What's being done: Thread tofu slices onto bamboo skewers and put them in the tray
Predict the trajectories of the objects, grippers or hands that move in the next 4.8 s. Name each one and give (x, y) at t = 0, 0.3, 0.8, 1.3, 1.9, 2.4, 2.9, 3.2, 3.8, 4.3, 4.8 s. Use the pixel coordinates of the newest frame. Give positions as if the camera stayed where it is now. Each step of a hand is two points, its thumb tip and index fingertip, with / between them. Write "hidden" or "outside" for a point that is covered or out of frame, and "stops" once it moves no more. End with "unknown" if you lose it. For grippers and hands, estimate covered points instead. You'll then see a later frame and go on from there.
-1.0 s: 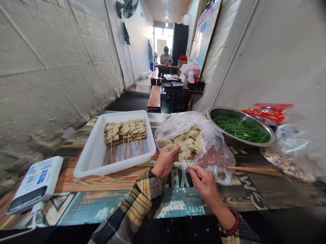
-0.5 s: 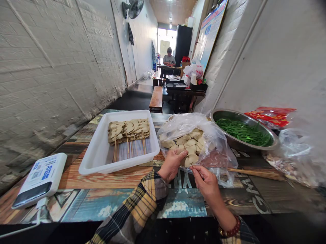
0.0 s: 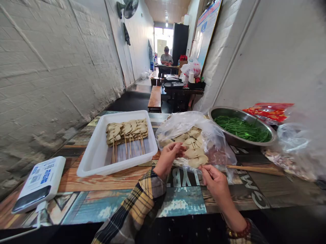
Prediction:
bamboo skewer: (196, 165) (202, 165) (211, 162) (212, 160) (211, 160) (204, 167) (196, 173) stops
tofu slice: (198, 161) (202, 161) (211, 158) (212, 157) (211, 157) (203, 164) (195, 171) stops
left hand: (183, 144)/(183, 146) (177, 144)/(178, 145) (185, 144)/(186, 140) (189, 140)/(190, 141) (190, 142)/(190, 144) (183, 142)/(181, 142) (180, 147)/(177, 145) (181, 147)/(178, 145) (182, 148)/(180, 146) (185, 150)/(182, 148) (185, 149)/(181, 147)
right hand: (201, 168)/(198, 171) (206, 169)/(203, 171) (215, 165)/(210, 168) (215, 164)/(208, 166) (214, 164)/(207, 167) (207, 171)/(203, 176) (201, 179)/(196, 183) stops

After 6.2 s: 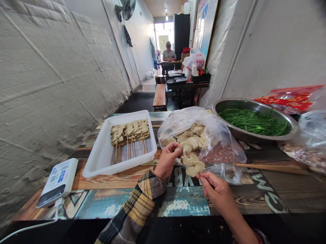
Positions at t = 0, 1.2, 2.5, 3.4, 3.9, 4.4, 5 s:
tofu slice: (195, 169) (191, 164) (190, 163) (194, 159) (195, 159) (192, 162) (191, 163)
tofu slice: (185, 148) (186, 154) (185, 156) (189, 153) (190, 153) (188, 154) (189, 156)
left hand: (184, 149)/(181, 149) (183, 147)/(183, 147) (184, 147)/(183, 149) (190, 152)/(190, 152) (194, 156)/(193, 148) (185, 146)/(187, 148) (188, 150)/(190, 148)

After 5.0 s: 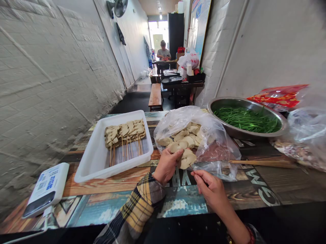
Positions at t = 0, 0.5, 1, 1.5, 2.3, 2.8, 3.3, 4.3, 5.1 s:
bamboo skewer: (190, 167) (191, 168) (192, 168) (193, 169) (209, 159) (215, 158) (216, 158) (192, 171) (193, 171)
tofu slice: (188, 162) (188, 162) (190, 164) (192, 165) (209, 157) (216, 156) (216, 155) (192, 170) (192, 170)
tofu slice: (185, 155) (185, 156) (187, 157) (189, 158) (208, 149) (214, 149) (215, 148) (186, 163) (187, 163)
left hand: (185, 149)/(186, 147) (183, 147)/(186, 148) (186, 148)/(188, 151) (187, 149)/(189, 152) (180, 142)/(180, 141) (186, 140)/(189, 136) (191, 138)/(192, 140) (179, 145)/(176, 143) (174, 143)/(171, 140)
right hand: (196, 175)/(191, 177) (196, 175)/(193, 179) (196, 174)/(193, 179) (197, 173)/(193, 178) (211, 167)/(206, 166) (217, 165)/(210, 165) (219, 164)/(210, 164) (201, 178)/(194, 182) (199, 179)/(194, 180)

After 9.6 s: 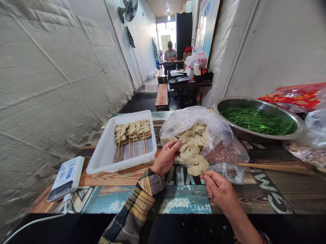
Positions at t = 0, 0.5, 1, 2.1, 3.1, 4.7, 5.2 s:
bamboo skewer: (199, 169) (198, 169) (198, 170) (195, 170) (192, 167) (122, 141) (124, 140)
tofu slice: (198, 167) (197, 167) (196, 168) (193, 166) (189, 162) (118, 138) (120, 136)
tofu slice: (194, 160) (193, 160) (192, 160) (190, 159) (186, 156) (115, 136) (118, 134)
tofu slice: (186, 146) (186, 149) (187, 151) (186, 153) (183, 151) (112, 134) (116, 131)
left hand: (182, 144)/(183, 143) (185, 148)/(181, 147) (184, 146)/(187, 146) (183, 143)/(187, 144) (176, 140)/(179, 141) unknown
right hand: (204, 176)/(200, 179) (203, 176)/(199, 181) (202, 177)/(198, 181) (200, 177)/(195, 179) (199, 179)/(196, 178) (128, 142)/(128, 147) (128, 146)/(126, 145)

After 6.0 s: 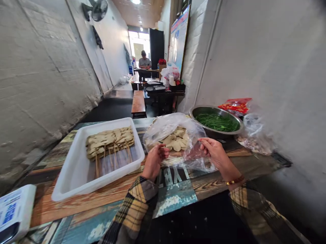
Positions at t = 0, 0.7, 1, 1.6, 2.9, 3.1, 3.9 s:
bamboo skewer: hidden hidden hidden (186, 165) (191, 160) (194, 158) (201, 146)
left hand: (159, 144)/(165, 146) (168, 147)/(172, 150) (180, 153)/(181, 154) (186, 166)/(185, 167) (183, 159)/(184, 163) (176, 152)/(176, 157) (171, 149)/(170, 155)
right hand: (201, 140)/(198, 141) (218, 160)/(214, 156) (212, 164)/(205, 159) (190, 168)/(189, 166) (195, 162)/(195, 165) (202, 160)/(200, 161) (209, 144)/(203, 141)

